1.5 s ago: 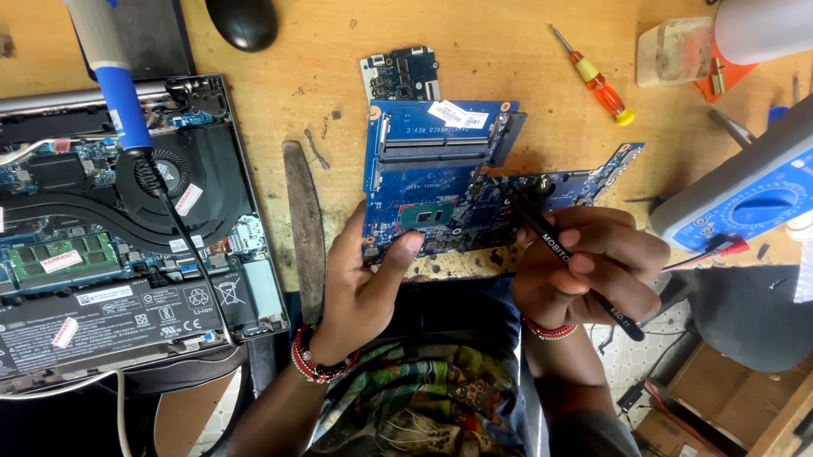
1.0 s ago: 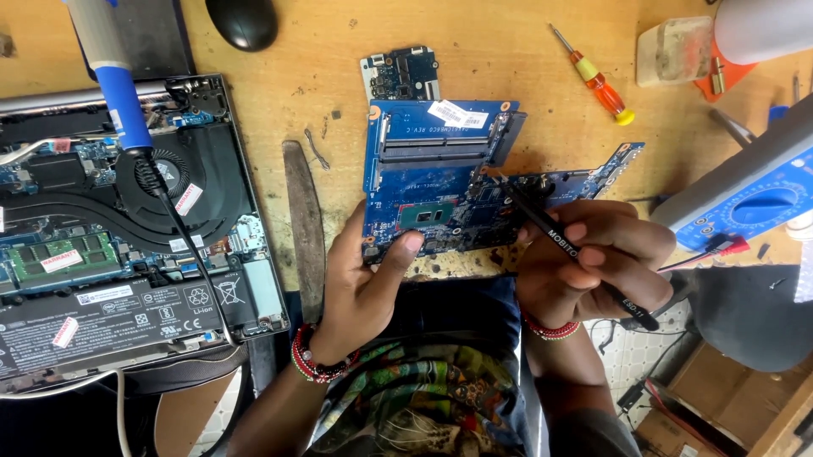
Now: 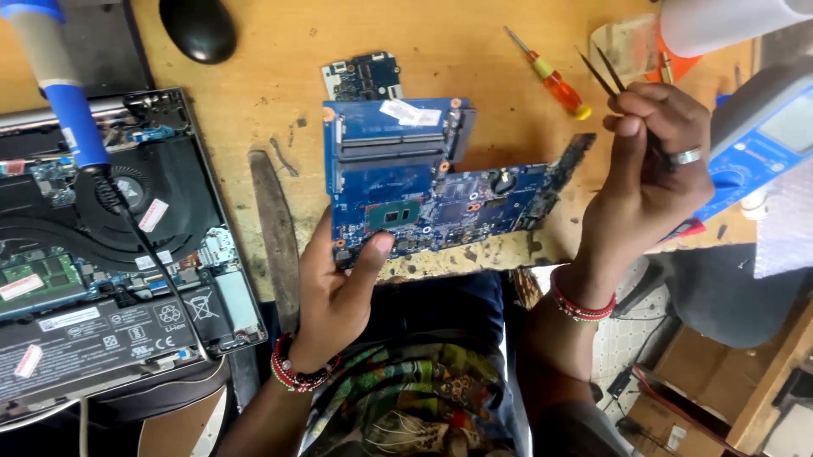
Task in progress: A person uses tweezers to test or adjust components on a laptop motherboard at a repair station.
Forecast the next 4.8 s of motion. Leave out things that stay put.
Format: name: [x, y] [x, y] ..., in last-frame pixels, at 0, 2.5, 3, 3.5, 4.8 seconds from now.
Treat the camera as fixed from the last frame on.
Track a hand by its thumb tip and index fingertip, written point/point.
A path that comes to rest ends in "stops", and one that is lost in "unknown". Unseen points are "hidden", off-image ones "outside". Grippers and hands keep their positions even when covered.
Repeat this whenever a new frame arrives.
blue laptop motherboard: [434, 185] [440, 189] [433, 191] [412, 179] [397, 151]
black tweezers: [629, 108] hidden hidden [541, 286] [436, 191]
left hand: [381, 236]/[374, 182] [383, 243]/[351, 167] [383, 243]/[383, 181] [382, 246]/[363, 176] [367, 214]/[344, 164]

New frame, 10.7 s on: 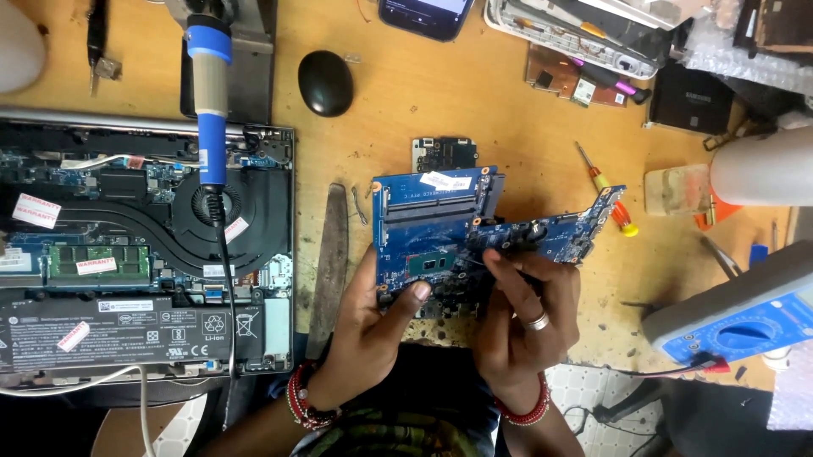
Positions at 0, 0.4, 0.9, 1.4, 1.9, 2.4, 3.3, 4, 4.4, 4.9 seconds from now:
left hand: [423, 281]/[415, 221] [424, 281]/[411, 220] [423, 283]/[408, 219] [422, 285]/[386, 226] [424, 282]/[415, 221] [424, 282]/[419, 226] stops

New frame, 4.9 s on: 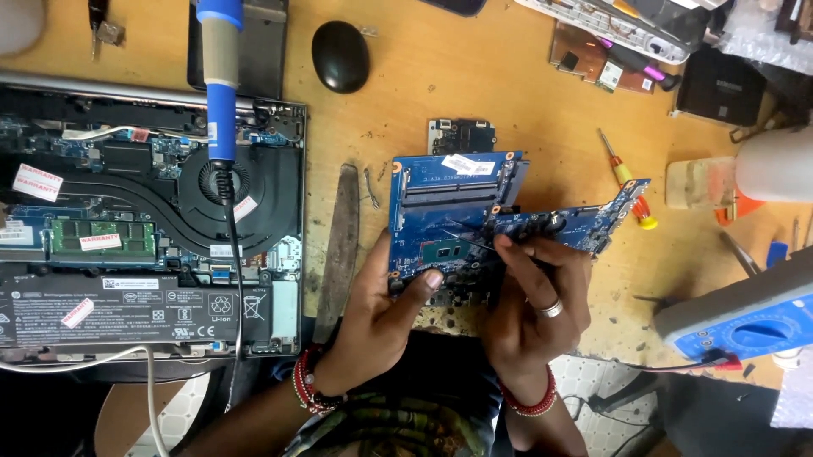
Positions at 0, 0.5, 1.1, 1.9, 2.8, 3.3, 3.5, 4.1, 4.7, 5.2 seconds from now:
left hand: [435, 270]/[433, 218] [434, 268]/[433, 213] [436, 268]/[436, 223] [438, 269]/[423, 207] stops

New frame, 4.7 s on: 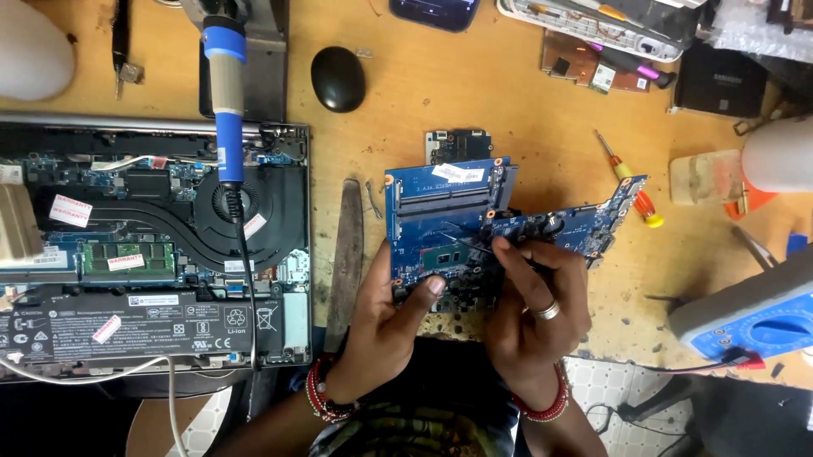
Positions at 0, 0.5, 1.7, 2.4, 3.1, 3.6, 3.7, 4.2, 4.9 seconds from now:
blue laptop motherboard: [484, 230] [482, 228] [456, 231] [444, 221] [443, 221] [441, 221] [443, 220] stops
black tweezers: [518, 259] [513, 261] [475, 282] [467, 282] [468, 281] [470, 278] [477, 275] stops
left hand: [436, 277]/[419, 219] [437, 275]/[421, 219] [440, 293]/[416, 229] [435, 287]/[409, 228] [433, 288]/[398, 223] [433, 289]/[395, 219] [433, 290]/[398, 226] [432, 291]/[392, 222] [436, 295]/[414, 243]
right hand: [526, 261]/[498, 244] [518, 264]/[493, 247] [490, 279]/[456, 269] [467, 278]/[446, 266] [466, 278]/[447, 264] [471, 274]/[452, 260] [472, 275]/[454, 259] [479, 271]/[464, 255] [473, 266]/[465, 260]

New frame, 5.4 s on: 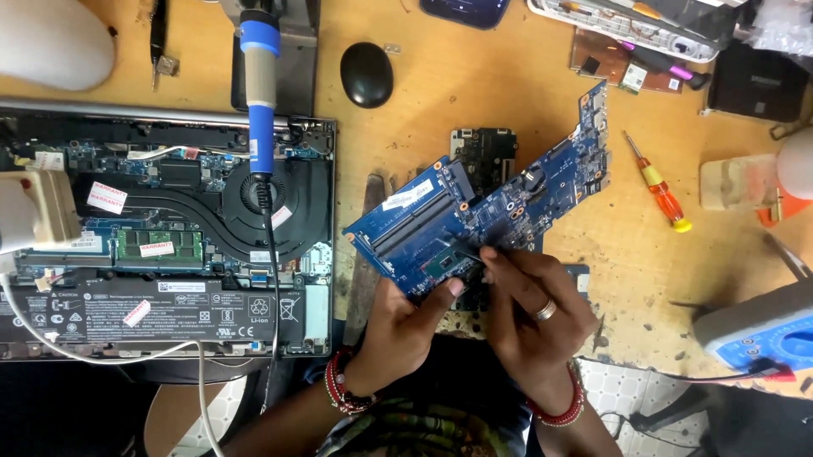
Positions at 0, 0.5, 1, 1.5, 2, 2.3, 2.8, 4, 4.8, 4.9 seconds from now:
left hand: [453, 293]/[432, 245] [457, 291]/[437, 236] [456, 294]/[445, 257] [457, 291]/[433, 230] [455, 294]/[433, 239] [457, 292]/[436, 237] [457, 291]/[435, 232] [458, 289]/[446, 245] [459, 289]/[444, 238] [457, 288]/[432, 226]

